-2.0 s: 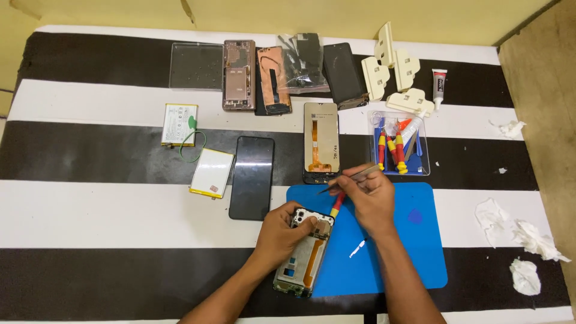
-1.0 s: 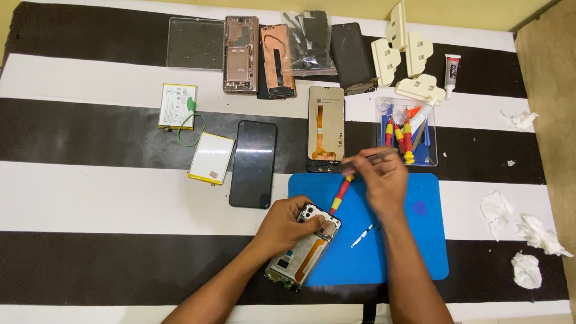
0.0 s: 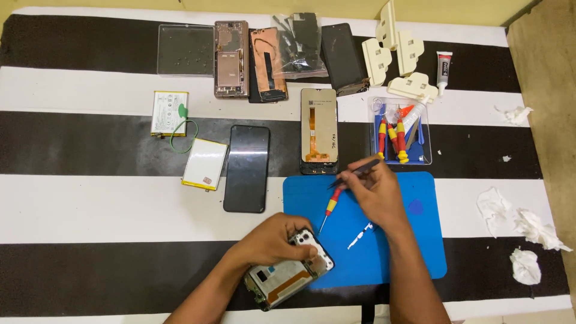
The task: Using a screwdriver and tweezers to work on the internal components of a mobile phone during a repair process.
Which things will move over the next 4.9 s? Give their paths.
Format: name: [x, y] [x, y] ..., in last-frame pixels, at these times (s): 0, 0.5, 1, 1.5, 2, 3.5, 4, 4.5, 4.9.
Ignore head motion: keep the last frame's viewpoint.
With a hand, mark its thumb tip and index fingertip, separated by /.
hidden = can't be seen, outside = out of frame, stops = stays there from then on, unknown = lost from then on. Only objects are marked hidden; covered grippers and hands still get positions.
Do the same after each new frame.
opened phone with exposed internals: [289, 271] [289, 264] [291, 261] stops
metal tweezers: [355, 174] [363, 162] [353, 164] [359, 165] [334, 191] stops
left hand: [317, 252]/[310, 248] [315, 241]/[311, 240] [318, 236]/[313, 235] [316, 226]/[311, 227] [317, 238]/[311, 239] [317, 233]/[312, 236] stops
right hand: [344, 176]/[349, 168] [352, 161]/[358, 156] [343, 162]/[350, 158] [343, 164]/[349, 161] [324, 194]/[328, 188] stops

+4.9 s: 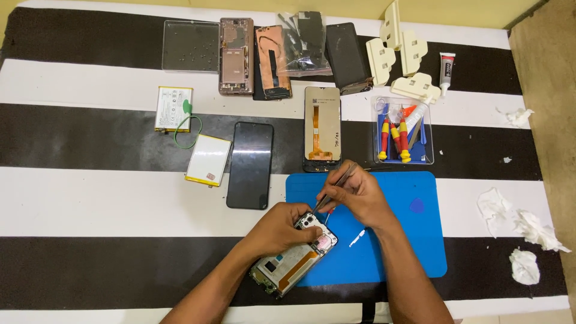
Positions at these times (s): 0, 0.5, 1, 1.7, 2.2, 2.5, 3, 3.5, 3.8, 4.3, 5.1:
red and yellow screwdriver: [330, 210] [330, 210] [330, 210] [330, 210] [330, 210] [330, 210] [330, 210] [330, 210] [330, 210] [330, 210] [350, 191]
right hand: [326, 190]/[331, 183] [326, 190]/[329, 184] [326, 190]/[329, 184] [325, 189]/[329, 183] [326, 190]/[330, 182] [325, 190]/[330, 182] [325, 191]/[330, 183] [324, 189]/[328, 183] [326, 185]/[329, 178] [369, 200]/[375, 187] [350, 184]/[359, 157]

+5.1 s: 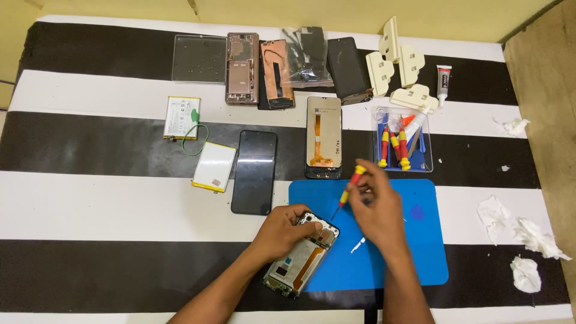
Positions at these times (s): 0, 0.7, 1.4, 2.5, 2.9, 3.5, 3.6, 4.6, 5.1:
red and yellow screwdriver: [348, 191] [332, 190] [330, 197] [323, 211] [326, 212] [328, 242] [321, 255] [328, 207] [321, 202]
left hand: [323, 225]/[316, 231] [323, 221]/[316, 226] [322, 219]/[315, 226] [319, 213]/[315, 223] [318, 212]/[316, 221] [314, 220]/[312, 223] [315, 222]/[315, 223] [317, 215]/[316, 221] [316, 212]/[314, 219]
right hand: [350, 189]/[359, 163] [345, 204]/[367, 179] [338, 207]/[358, 185] [325, 216]/[338, 205] [324, 215]/[334, 209] [340, 254]/[322, 240] [329, 278]/[314, 254] [318, 228]/[336, 217] [327, 213]/[339, 202]

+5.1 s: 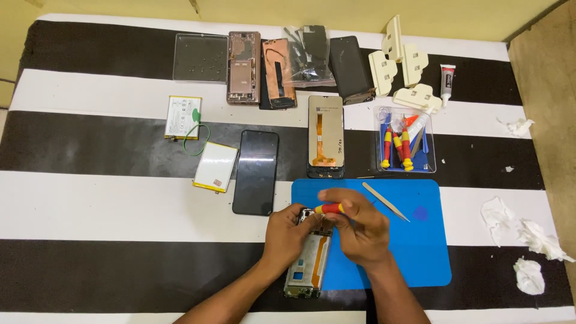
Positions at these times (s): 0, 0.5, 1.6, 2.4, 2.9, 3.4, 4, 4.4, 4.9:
opened phone with exposed internals: [309, 254] [309, 254] [311, 253] [312, 254] [311, 253] [312, 246] [310, 226] [313, 226] [313, 230]
red and yellow screwdriver: [329, 209] [325, 210] [327, 202] [326, 205] [321, 208] [339, 196] [371, 177] [366, 175] [355, 185]
left hand: [319, 214]/[317, 221] [317, 211]/[313, 222] [316, 211]/[314, 219] [314, 210]/[310, 221] [315, 213]/[307, 225] [319, 206]/[316, 212] [308, 204]/[309, 190] [312, 207]/[308, 188] [312, 208]/[310, 190]
right hand: [331, 215]/[343, 204] [327, 215]/[336, 207] [328, 200]/[339, 192] [326, 206]/[339, 198] [322, 210]/[326, 204] [338, 195]/[342, 186] [373, 176]/[392, 158] [364, 176]/[381, 156] [356, 179]/[365, 159]

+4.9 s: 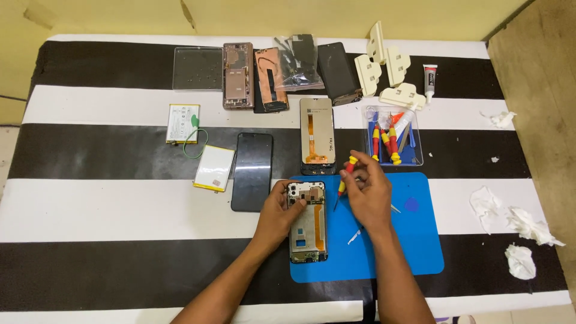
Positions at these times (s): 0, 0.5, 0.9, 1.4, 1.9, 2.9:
red and yellow screwdriver: [346, 178] [379, 165] [376, 166] [363, 160] [350, 155] [351, 156]
left hand: [306, 201]/[303, 185] [306, 194]/[305, 185] [309, 192]/[304, 177] [310, 193]/[311, 191] stops
right hand: [346, 173]/[354, 153] [383, 162]/[402, 142] [375, 167]/[393, 150] [360, 169]/[380, 144] [346, 163]/[365, 142] [349, 163]/[368, 142]

